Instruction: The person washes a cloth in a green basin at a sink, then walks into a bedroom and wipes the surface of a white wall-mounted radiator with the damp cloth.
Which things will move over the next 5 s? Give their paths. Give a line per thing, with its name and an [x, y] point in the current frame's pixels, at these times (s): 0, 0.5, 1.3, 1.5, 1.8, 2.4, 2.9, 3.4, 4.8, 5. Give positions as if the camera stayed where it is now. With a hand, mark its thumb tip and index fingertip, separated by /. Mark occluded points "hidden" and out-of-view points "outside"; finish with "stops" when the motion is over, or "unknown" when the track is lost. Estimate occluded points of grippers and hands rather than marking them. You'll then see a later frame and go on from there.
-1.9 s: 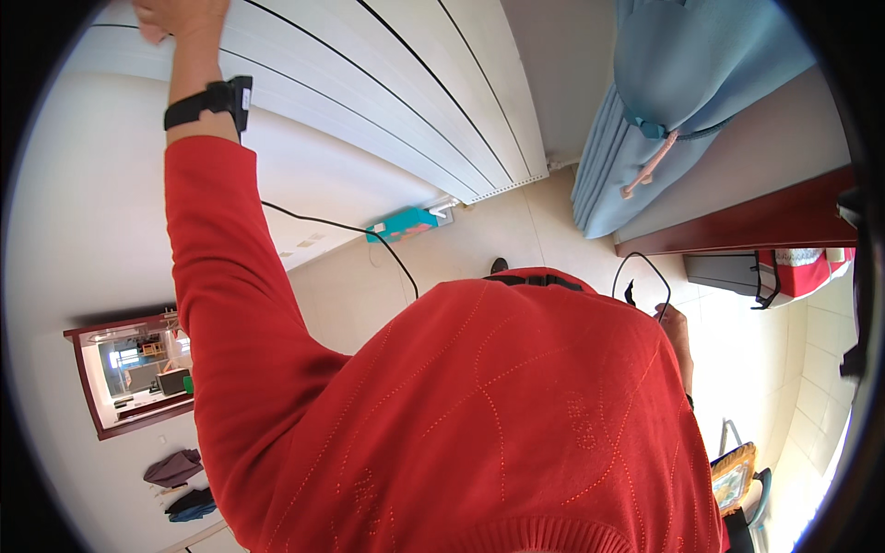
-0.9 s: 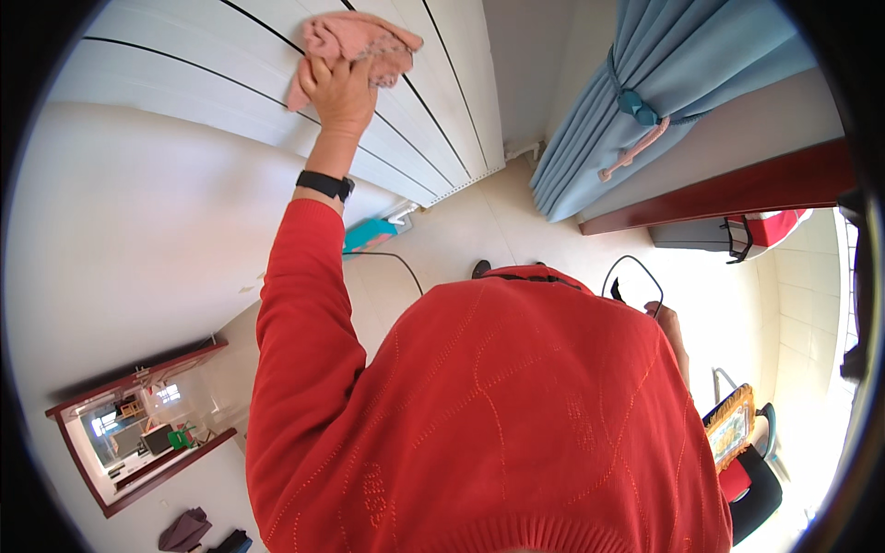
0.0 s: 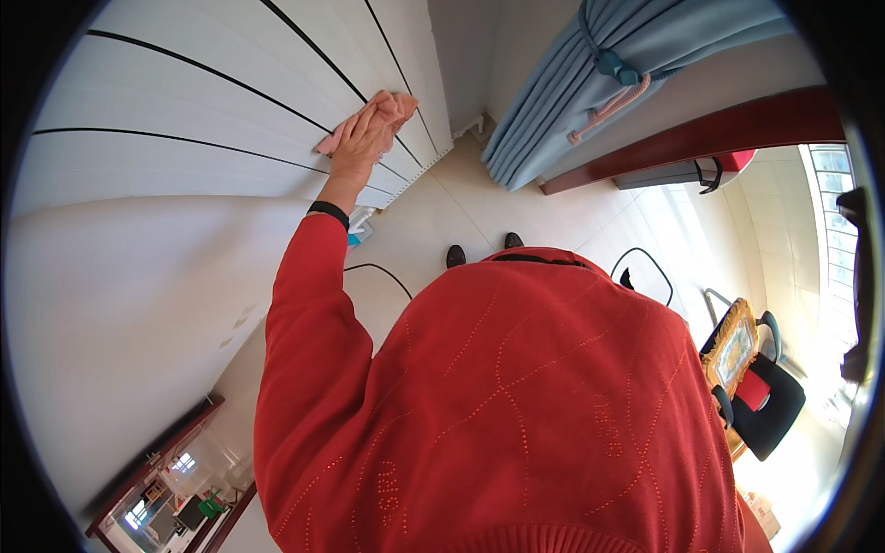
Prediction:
pink cloth: [376, 120] [373, 132] [320, 186] [317, 198] [304, 223] [317, 184] [352, 169] [430, 96] [406, 13] [417, 45]
left hand: [370, 142]/[385, 118] [366, 153]/[379, 132] [329, 204]/[332, 196] [318, 205]/[318, 196] [298, 228]/[294, 218] [320, 178]/[330, 163] [365, 180]/[365, 174] [438, 109]/[447, 93] [408, 45]/[417, 7] [419, 73]/[428, 46]
right hand: [648, 324]/[647, 315] [644, 330]/[643, 323] [642, 318]/[641, 310] [642, 312]/[641, 304] [643, 305]/[642, 298] [646, 309]/[645, 301] [645, 331]/[646, 324] [636, 352]/[638, 346] [629, 329]/[629, 323] [630, 341]/[629, 335]

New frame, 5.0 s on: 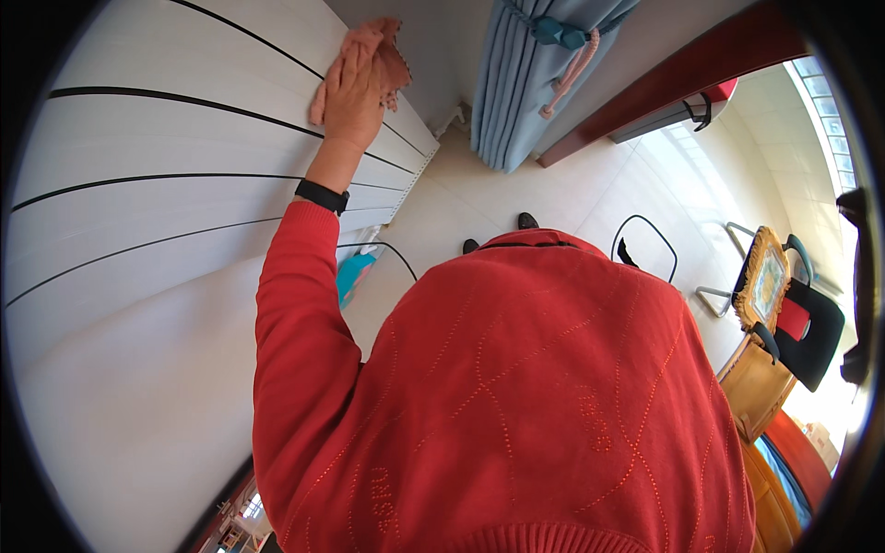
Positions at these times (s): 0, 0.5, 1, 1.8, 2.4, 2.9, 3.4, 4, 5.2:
pink cloth: [365, 64] [386, 112] [368, 188] [378, 153] [365, 171] [381, 173] [385, 207] [418, 206] [451, 208]
left hand: [377, 91]/[376, 61] [390, 129]/[400, 101] [369, 178]/[372, 169] [349, 155]/[376, 150] [344, 180]/[367, 150] [354, 206]/[357, 167] [332, 225]/[332, 202] [375, 233]/[362, 201] [431, 206]/[441, 180]
right hand: [658, 300]/[657, 293] [664, 328]/[662, 321] [696, 314]/[693, 306] [543, 132]/[518, 133] [433, 159]/[417, 151] [407, 163]/[373, 130] [451, 237]/[376, 188] [423, 162]/[405, 169] [441, 144]/[418, 158]

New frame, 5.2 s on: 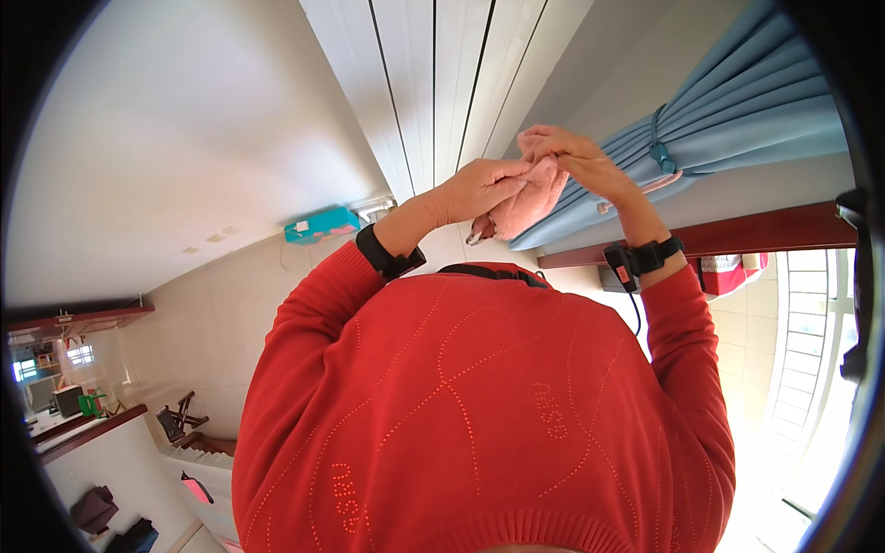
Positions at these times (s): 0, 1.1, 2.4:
pink cloth: [526, 198] [526, 194] [531, 173]
left hand: [520, 183]/[534, 177] [502, 196]/[506, 189] [514, 171]/[512, 155]
right hand: [555, 157]/[535, 152] [555, 171]/[544, 177] [571, 173]/[570, 149]

